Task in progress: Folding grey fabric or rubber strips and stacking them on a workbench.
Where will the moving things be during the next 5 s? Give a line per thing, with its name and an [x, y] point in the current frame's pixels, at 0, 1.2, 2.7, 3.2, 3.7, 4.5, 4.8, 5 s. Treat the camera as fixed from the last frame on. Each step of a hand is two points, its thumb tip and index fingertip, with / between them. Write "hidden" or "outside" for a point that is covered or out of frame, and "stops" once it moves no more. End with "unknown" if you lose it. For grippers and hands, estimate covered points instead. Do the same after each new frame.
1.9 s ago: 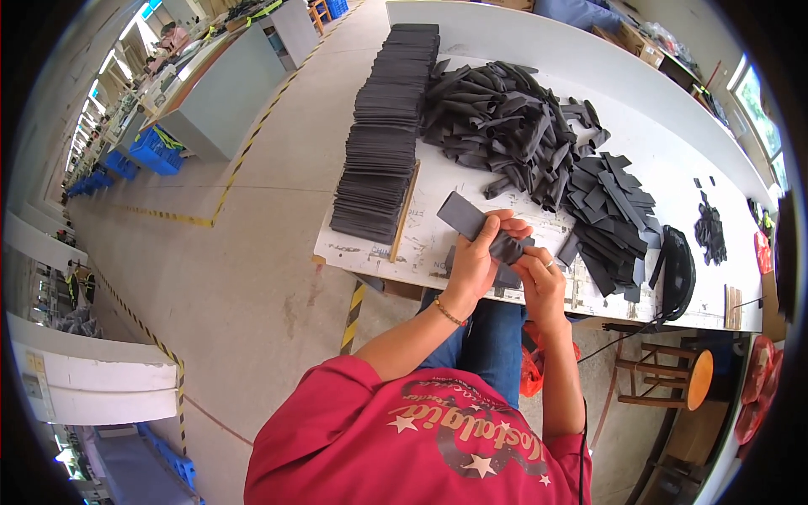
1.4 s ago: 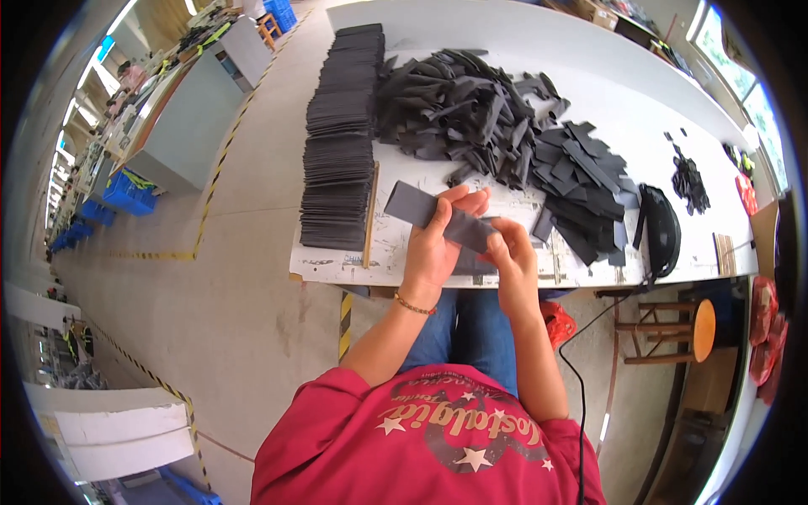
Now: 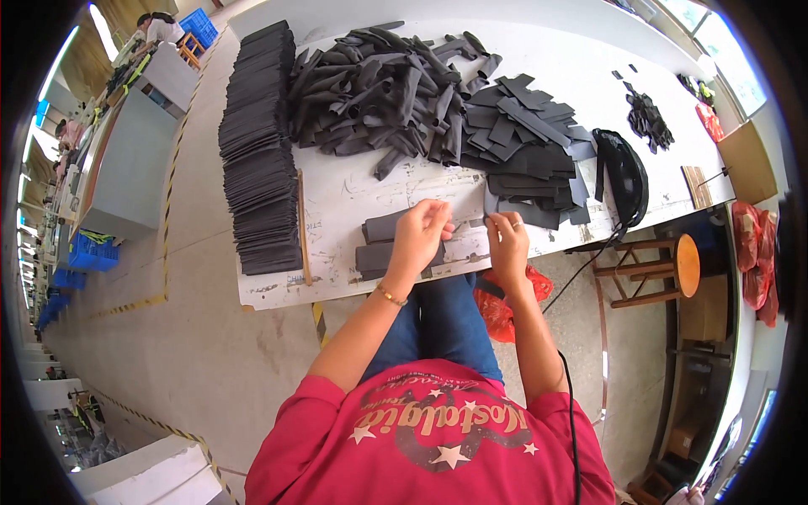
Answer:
grey fabric sleeve: [389, 163] [387, 199] [394, 215] [370, 208] [369, 216] [366, 215] [372, 225] [371, 220]
flat dark insert strip: [491, 207] [476, 248] [479, 248] [427, 254] [415, 259] [416, 246] [411, 246] hidden
left hand: [453, 209]/[449, 210] [370, 190]/[387, 194] [402, 212]/[401, 207] [400, 220]/[419, 213] [393, 217]/[416, 212] [377, 205]/[400, 196] [377, 212]/[400, 204] [382, 215]/[405, 207]
right hand: [491, 223]/[491, 217] [463, 257]/[483, 243] [452, 254]/[455, 236] [429, 270]/[435, 245] [418, 274]/[423, 253] [432, 271]/[437, 255] [432, 269]/[433, 261] [431, 269]/[432, 261]

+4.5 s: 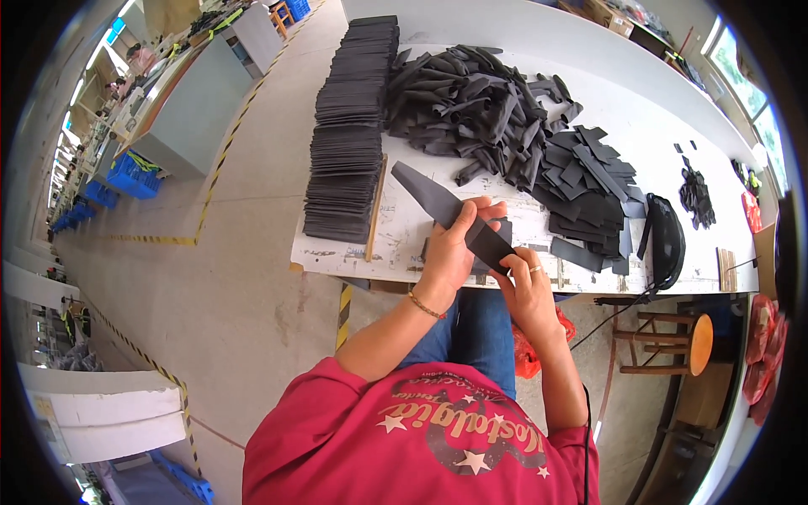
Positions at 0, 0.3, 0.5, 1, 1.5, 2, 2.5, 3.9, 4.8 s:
grey fabric sleeve: [447, 211] [448, 221] [449, 217] [444, 223] [442, 222] [440, 220] [462, 229] [457, 243] [467, 250]
left hand: [469, 202]/[487, 201] [464, 208]/[484, 208] [469, 212]/[488, 211] [450, 208]/[473, 205] [454, 211]/[474, 209] [444, 204]/[470, 197] [446, 203]/[461, 196] [426, 220]/[432, 218] [440, 223]/[436, 223]
right hand: [495, 275]/[506, 260] [496, 272]/[502, 264] [495, 272]/[501, 264] [485, 264]/[490, 257] [482, 259]/[485, 252] [476, 251]/[483, 248] [505, 235]/[505, 235] [494, 255]/[499, 251] [507, 240]/[511, 239]

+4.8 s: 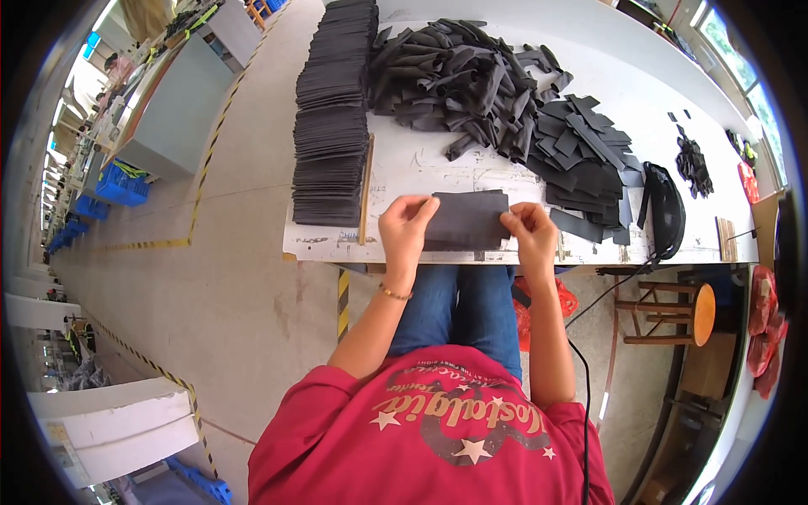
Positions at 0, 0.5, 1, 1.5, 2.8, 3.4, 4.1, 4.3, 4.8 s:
grey fabric sleeve: [460, 148] [463, 138] [439, 154] [441, 181] [460, 195] [440, 194] [449, 200] [446, 200] [438, 203]
flat dark insert strip: [577, 226] [577, 222] [566, 218] [495, 231] [545, 236] [485, 242] [493, 233] hidden hidden
left hand: [435, 201]/[431, 201] [466, 148]/[459, 144] [428, 155]/[428, 144] [435, 174]/[426, 168] [461, 189]/[456, 171] [472, 196]/[490, 193] [452, 174]/[471, 171] [459, 183]/[481, 179] [455, 188]/[476, 183]
right hand: [506, 215]/[509, 214] [554, 232]/[560, 220] [568, 224]/[569, 215] [489, 247]/[505, 241] [513, 235]/[515, 216] [477, 247]/[490, 224] [496, 245]/[502, 238] [494, 241]/[499, 235] [488, 243]/[492, 235]

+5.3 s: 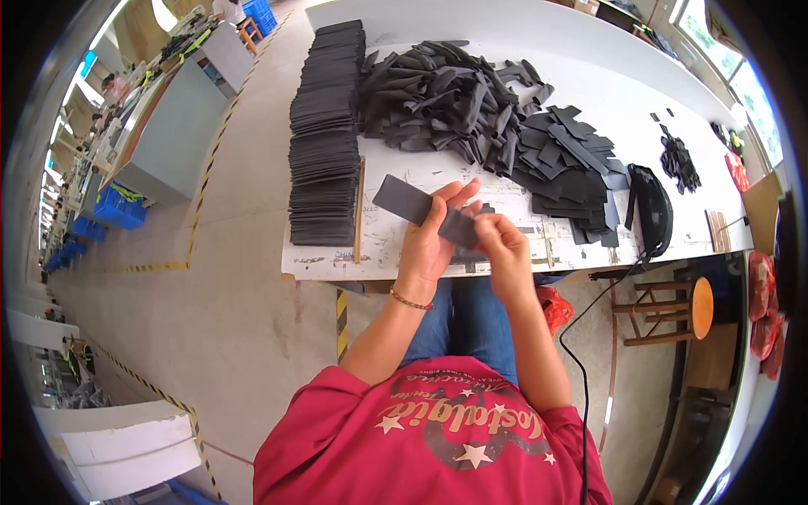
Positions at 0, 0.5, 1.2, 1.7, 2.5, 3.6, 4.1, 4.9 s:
grey fabric sleeve: [427, 211] [446, 227] [462, 219] [470, 220] stops
grey fabric sleeve: hidden hidden hidden [470, 146] [440, 191] [451, 212] [434, 206] [429, 201]
flat dark insert strip: hidden hidden [540, 187] [533, 186] [506, 226] [509, 274] [497, 249] [471, 243]
left hand: [427, 196]/[449, 184] [405, 198]/[414, 193] [425, 167]/[423, 164] [475, 119]/[473, 118] [442, 182]/[447, 184] [460, 216]/[461, 203] [441, 199]/[445, 198] [460, 201]/[464, 191]
right hand: [485, 225]/[483, 228] [487, 227]/[493, 227] [496, 223]/[499, 219] [530, 199]/[533, 191] [502, 244]/[519, 241] [506, 248]/[508, 236] [492, 260]/[501, 233] [469, 253]/[483, 220]

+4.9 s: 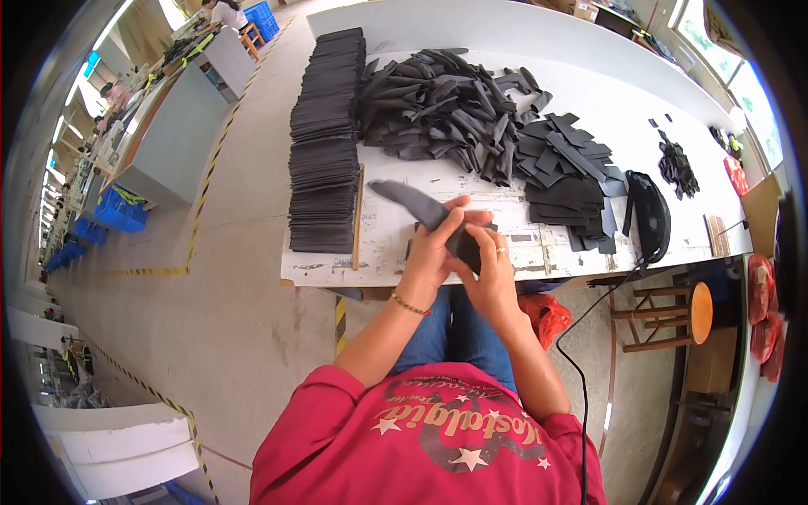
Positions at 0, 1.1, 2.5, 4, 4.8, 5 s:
grey fabric sleeve: [423, 210] [441, 217] [433, 267] [418, 235] [411, 237] [397, 234]
left hand: [453, 209]/[458, 199] [445, 199]/[463, 197] [444, 282]/[449, 292] [426, 225]/[444, 225] [418, 225]/[439, 219] [392, 216]/[414, 204]
right hand: [463, 260]/[477, 227] [483, 253]/[486, 249] [479, 247]/[480, 244] [455, 279]/[459, 272] [452, 267]/[457, 264] [463, 253]/[469, 257]

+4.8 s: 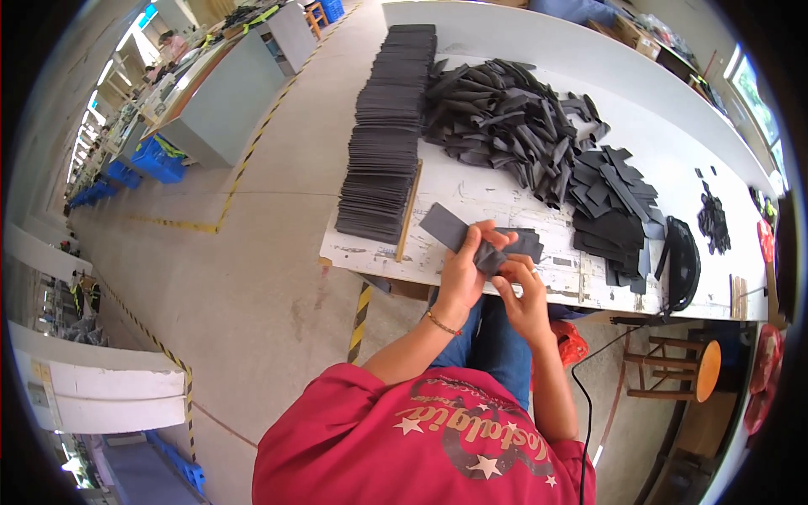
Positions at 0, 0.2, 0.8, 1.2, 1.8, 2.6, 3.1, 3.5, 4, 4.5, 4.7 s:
grey fabric sleeve: [462, 239] [450, 233] [477, 257] [492, 265] [493, 268] stops
grey fabric sleeve: hidden hidden hidden hidden hidden [556, 183] [561, 179] [543, 209] [510, 195] [500, 200] [504, 204]
flat dark insert strip: [625, 192] [625, 192] [625, 192] [625, 192] [625, 192] [625, 192] [625, 192] [625, 192] [621, 187] [597, 197] [596, 211]
left hand: [474, 228]/[493, 226] [450, 214]/[472, 207] [443, 225]/[453, 223] [466, 253]/[462, 252] [470, 251]/[459, 234] [487, 258]/[483, 230] [490, 250]/[489, 222] [534, 214]/[531, 218] [505, 204]/[503, 193] [491, 196]/[502, 202] [499, 199]/[503, 203]
right hand: [496, 275]/[502, 273] [510, 263]/[515, 268] [514, 271]/[519, 271] [527, 270]/[529, 274] [526, 266]/[543, 258] [494, 252]/[514, 227] [554, 198]/[557, 192] [545, 247]/[542, 236] [623, 196]/[628, 190] [597, 214]/[599, 211] [596, 213]/[603, 210]

